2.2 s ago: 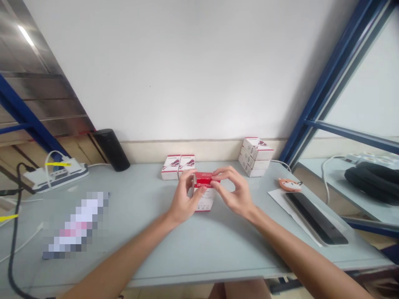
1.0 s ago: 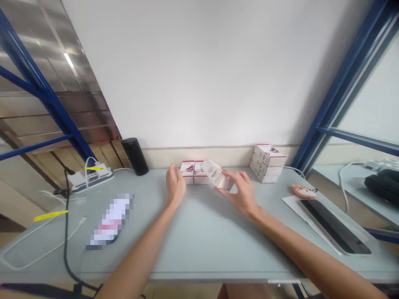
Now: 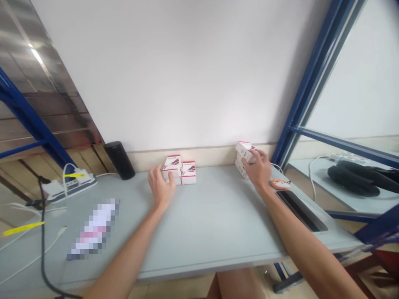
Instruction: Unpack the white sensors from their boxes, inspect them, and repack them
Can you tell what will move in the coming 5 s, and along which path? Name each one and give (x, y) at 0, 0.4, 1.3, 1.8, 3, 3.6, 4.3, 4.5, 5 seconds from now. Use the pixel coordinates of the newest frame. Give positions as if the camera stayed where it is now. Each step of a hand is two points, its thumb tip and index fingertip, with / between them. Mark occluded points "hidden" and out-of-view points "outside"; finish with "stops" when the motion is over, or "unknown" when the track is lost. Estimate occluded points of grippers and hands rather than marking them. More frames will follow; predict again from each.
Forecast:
red and white sensor box: (247, 152) (197, 181) (210, 185) (206, 185) (205, 181) (207, 180) (208, 179) (206, 180) (207, 185)
left hand: (171, 173)/(164, 165) (197, 178)/(190, 171) (207, 197)/(207, 177) (208, 193)/(205, 184) (207, 189)/(202, 178) (207, 190)/(206, 177) (206, 188)/(204, 177) (205, 189)/(208, 180) (206, 193)/(219, 190)
right hand: (246, 159)/(250, 151) (210, 182)/(207, 179) (220, 172)/(222, 187) (215, 181)/(213, 171) (226, 177)/(220, 175) (218, 177)/(216, 179) (229, 172)/(228, 174) (230, 165)/(227, 166) (215, 179)/(212, 180)

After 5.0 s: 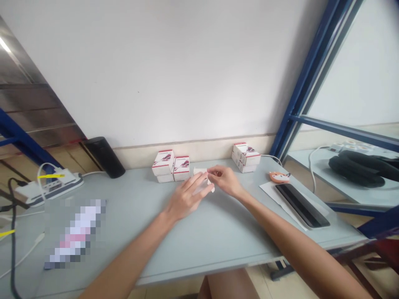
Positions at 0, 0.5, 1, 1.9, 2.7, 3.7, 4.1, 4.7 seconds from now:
red and white sensor box: (199, 182) (200, 183) (207, 170) (210, 162) stops
white motion sensor: hidden hidden (224, 158) (215, 165) (194, 177) (197, 179) (198, 177) (208, 190)
clear plastic bag: hidden hidden (226, 156) (219, 163) (212, 146) (206, 156) stops
left hand: (199, 190)/(213, 186) (198, 191)/(208, 178) (190, 179)/(201, 167) (210, 177)/(209, 161) (190, 175)/(195, 175) (191, 175)/(195, 169) (192, 175)/(199, 169) (202, 184)/(213, 182)
right hand: (208, 174)/(206, 175) (208, 172)/(206, 173) (233, 149)/(229, 150) (235, 152)/(234, 155) (226, 141)/(226, 143) (203, 162)/(202, 171) (206, 163)/(203, 169) (261, 136)/(259, 138)

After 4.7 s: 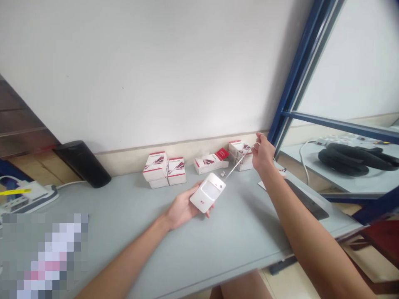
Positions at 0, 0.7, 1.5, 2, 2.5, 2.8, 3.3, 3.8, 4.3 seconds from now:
white motion sensor: (208, 193) (200, 193) (183, 181) (177, 174) (183, 180) stops
clear plastic bag: (203, 156) (203, 156) (205, 155) (211, 152) (206, 159) (205, 161) (200, 158) (195, 157) (193, 162)
left hand: (200, 187)/(212, 184) (195, 185)/(204, 183) (179, 178)/(188, 175) (172, 171)/(182, 166) (177, 173)/(188, 174) (178, 173)/(189, 173) (181, 175)/(191, 173) (184, 177)/(189, 169) (185, 174)/(191, 171)

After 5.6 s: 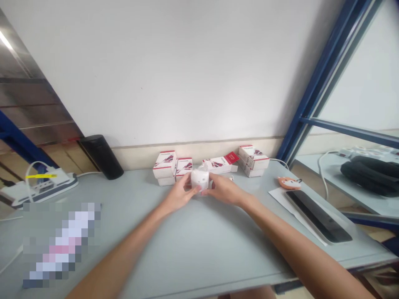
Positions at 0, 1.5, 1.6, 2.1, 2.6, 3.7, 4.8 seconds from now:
white motion sensor: (199, 179) (188, 173) (186, 173) (186, 171) (186, 171) (196, 172) (187, 181)
clear plastic bag: (199, 178) (188, 172) (186, 172) (187, 171) (189, 171) (198, 172) (188, 179)
left hand: (202, 187)/(200, 176) (193, 176)/(190, 167) (188, 172)/(187, 165) (183, 168)/(184, 163) (188, 169)/(185, 161) (193, 175)/(189, 166) (185, 166)/(191, 172)
right hand: (203, 194)/(203, 183) (199, 187)/(201, 178) (201, 182)/(202, 179) (202, 180)/(204, 171) (207, 171)/(206, 160) (215, 167)/(216, 169) (192, 192)/(198, 166)

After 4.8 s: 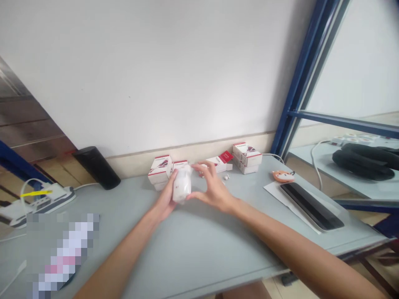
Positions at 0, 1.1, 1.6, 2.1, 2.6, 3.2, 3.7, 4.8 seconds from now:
red and white sensor box: (218, 163) (196, 178) (189, 195) (191, 188) (190, 188) (185, 188) (184, 188) (184, 192)
white motion sensor: (182, 184) (217, 146) (198, 163) hidden hidden hidden hidden hidden
clear plastic bag: (183, 182) (218, 144) (198, 162) hidden hidden hidden hidden hidden
white mounting bracket: hidden (219, 183) (219, 183) (217, 175) (214, 167) hidden hidden hidden
left hand: (178, 170)/(186, 175) (189, 168)/(198, 171) (182, 181)/(196, 185) (181, 182)/(189, 177) (179, 185)/(185, 176) (179, 182)/(178, 167) (188, 190)/(175, 178) (191, 190)/(171, 180)
right hand: (186, 195)/(190, 169) (216, 159)/(227, 140) (203, 174)/(205, 164) (205, 172)/(202, 160) (215, 167)/(212, 166) (198, 184)/(183, 176) (214, 169)/(206, 155) (200, 184)/(187, 169)

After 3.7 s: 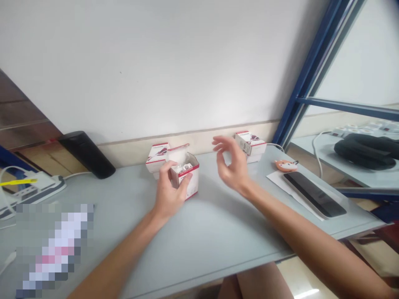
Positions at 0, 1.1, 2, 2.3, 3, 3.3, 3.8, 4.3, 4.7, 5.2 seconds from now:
red and white sensor box: (186, 176) (188, 180) (192, 182) (192, 182) (173, 156) (175, 154) stops
red and white sensor box: (251, 143) (251, 143) (251, 143) (251, 143) (251, 143) (251, 143) (246, 141) (233, 135) (188, 167) (200, 168)
left hand: (190, 178)/(175, 166) (194, 179)/(172, 167) (196, 181)/(179, 167) (194, 181)/(190, 169) (157, 160)/(151, 154) (162, 164)/(152, 154) (162, 165)/(152, 150) (173, 168)/(175, 158) (194, 179)/(174, 158) (196, 188)/(196, 167)
right hand: (218, 157)/(211, 141) (203, 172)/(190, 155) (199, 170)/(200, 165) (200, 174)/(201, 174) (181, 175)/(175, 161) (181, 169)/(167, 160) (237, 146)/(240, 135) (233, 141)/(240, 132) (200, 168)/(192, 164) (205, 165)/(204, 164)

